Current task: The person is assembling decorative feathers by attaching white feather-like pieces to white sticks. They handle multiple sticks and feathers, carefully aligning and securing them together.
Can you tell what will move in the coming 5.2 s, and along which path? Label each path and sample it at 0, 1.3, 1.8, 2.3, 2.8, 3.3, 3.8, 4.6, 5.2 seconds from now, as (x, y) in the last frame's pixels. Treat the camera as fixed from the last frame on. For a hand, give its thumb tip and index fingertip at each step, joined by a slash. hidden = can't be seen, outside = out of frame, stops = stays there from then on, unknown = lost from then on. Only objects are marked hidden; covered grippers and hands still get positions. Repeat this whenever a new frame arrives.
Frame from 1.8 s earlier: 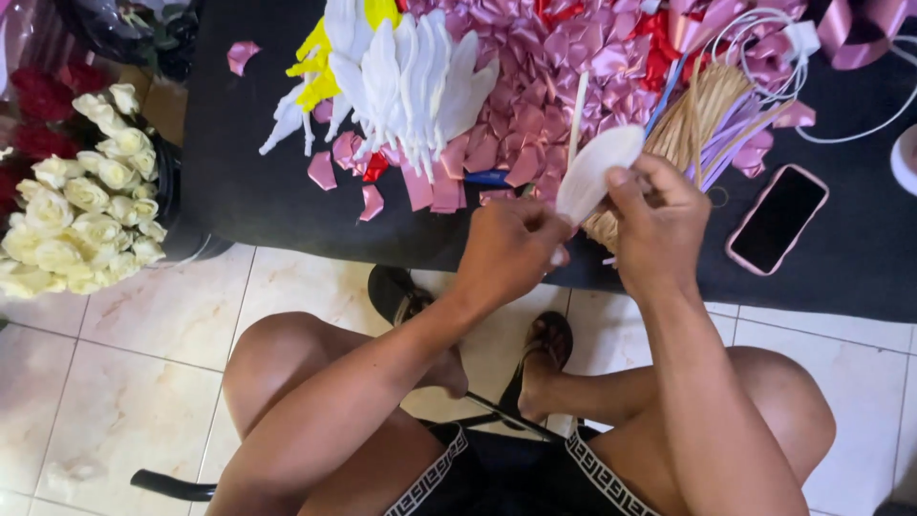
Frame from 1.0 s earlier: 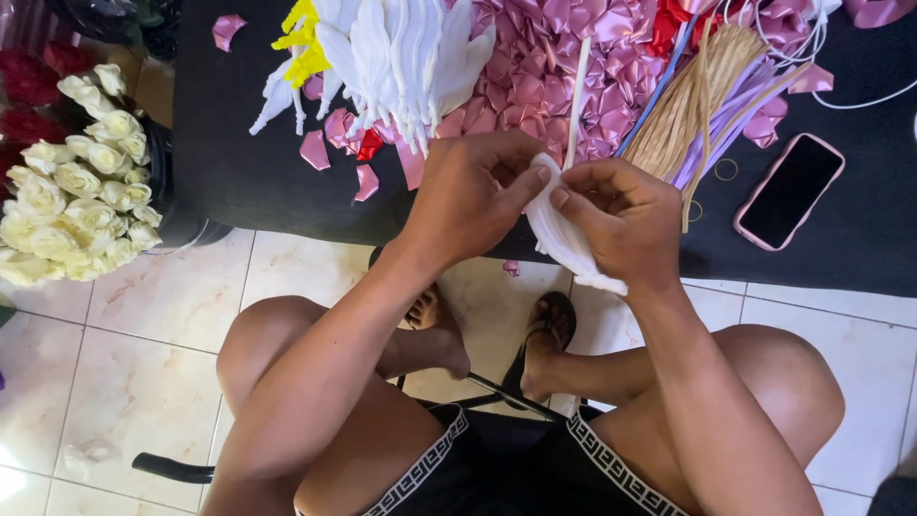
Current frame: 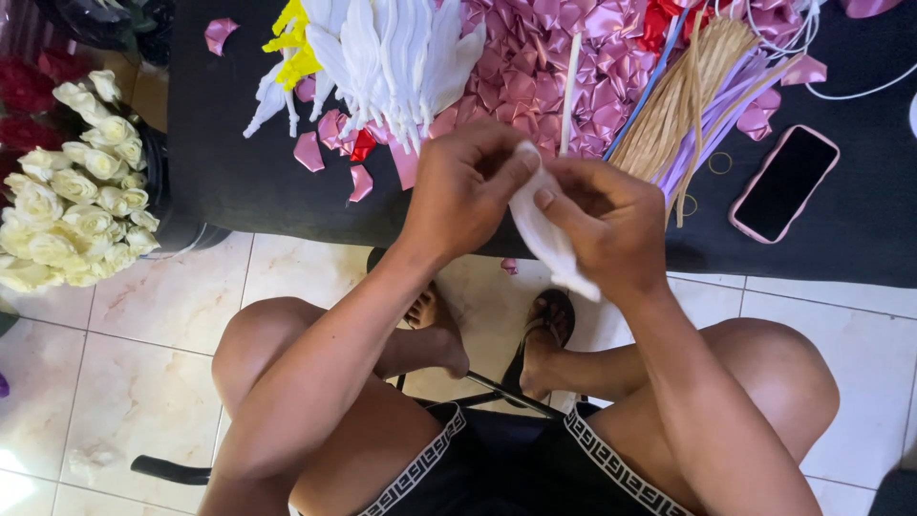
white pipe-cleaner feather: (545, 225) (533, 181) (533, 188) (521, 165) (512, 166) (522, 170) (545, 213) (535, 189) (542, 206)
left hand: (527, 153)/(538, 149) (531, 150)/(527, 144) (542, 159)/(535, 173) (540, 166)/(534, 173) (535, 162)/(534, 175) (533, 155)/(527, 138) (530, 168)/(538, 175) (524, 147)/(532, 152) (552, 187)/(549, 185)
right hand: (540, 191)/(546, 169) (546, 194)/(559, 170) (547, 194)/(555, 182) (545, 201)/(550, 184) (543, 197)/(543, 184) (572, 159)/(564, 142) (538, 195)/(552, 179) (539, 197)/(547, 174) (563, 220)/(570, 202)

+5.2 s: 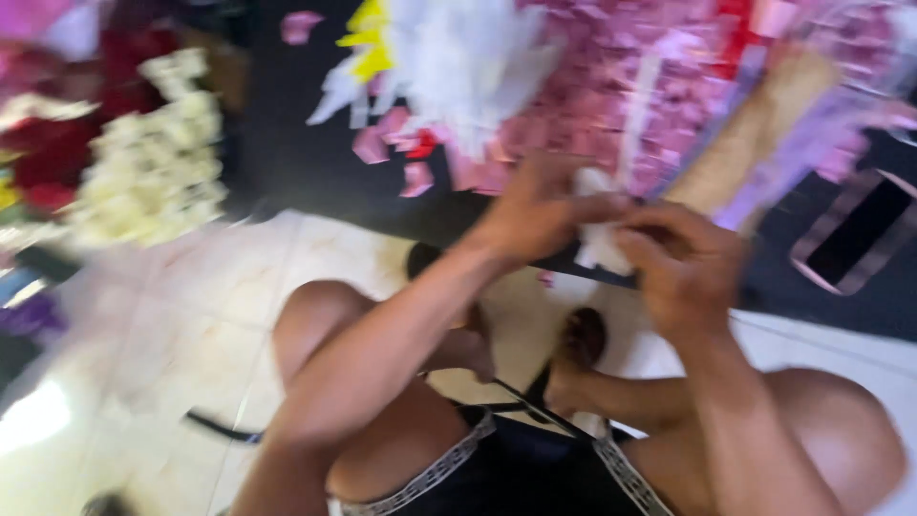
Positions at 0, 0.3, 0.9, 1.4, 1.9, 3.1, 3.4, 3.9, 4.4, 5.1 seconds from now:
white pipe-cleaner feather: (600, 222) (594, 195) (590, 179) (588, 173) (587, 147) (688, 187) (678, 189) (636, 223) (643, 243) (638, 187)
left hand: (617, 204)/(614, 202) (620, 164)/(607, 168) (617, 189)/(607, 187) (611, 194)/(607, 189) (618, 194)/(610, 188) (610, 221)/(608, 244) (626, 229)/(613, 265) (632, 239)/(619, 266) (641, 282)/(632, 300) (647, 243)/(636, 259)
right hand: (618, 238)/(628, 222) (610, 216)/(623, 197) (613, 215)/(628, 203) (603, 222)/(619, 212) (611, 217)/(625, 198) (612, 189)/(587, 188) (684, 141)/(659, 153) (643, 180)/(619, 193) (640, 195)/(614, 229) (695, 146)/(637, 189)

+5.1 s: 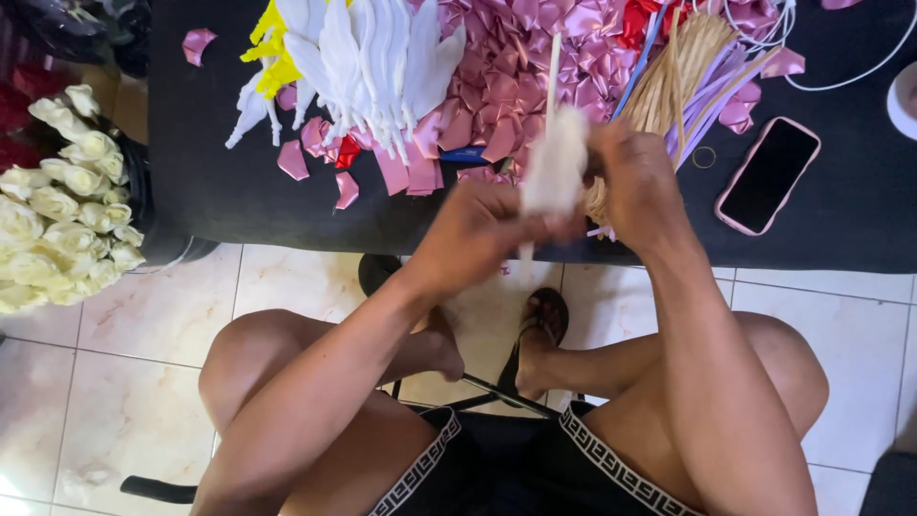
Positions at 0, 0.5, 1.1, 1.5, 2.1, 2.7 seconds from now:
white pipe-cleaner feather: (555, 169) (498, 165) (544, 132) (405, 47) hidden hidden
white pipe-cleaner sticks: (552, 89) (552, 89) (552, 89) (552, 89) (552, 89) (543, 144)
left hand: (566, 223)/(560, 241) (508, 117)/(520, 149) (545, 181)/(550, 183) (398, 69)/(392, 66) (459, 120)/(460, 114) (505, 180)/(502, 174)
right hand: (604, 120)/(560, 169) (505, 204)/(505, 235) (532, 185)/(528, 213) (566, 184)/(562, 167) (531, 196)/(546, 187) (544, 176)/(539, 181)

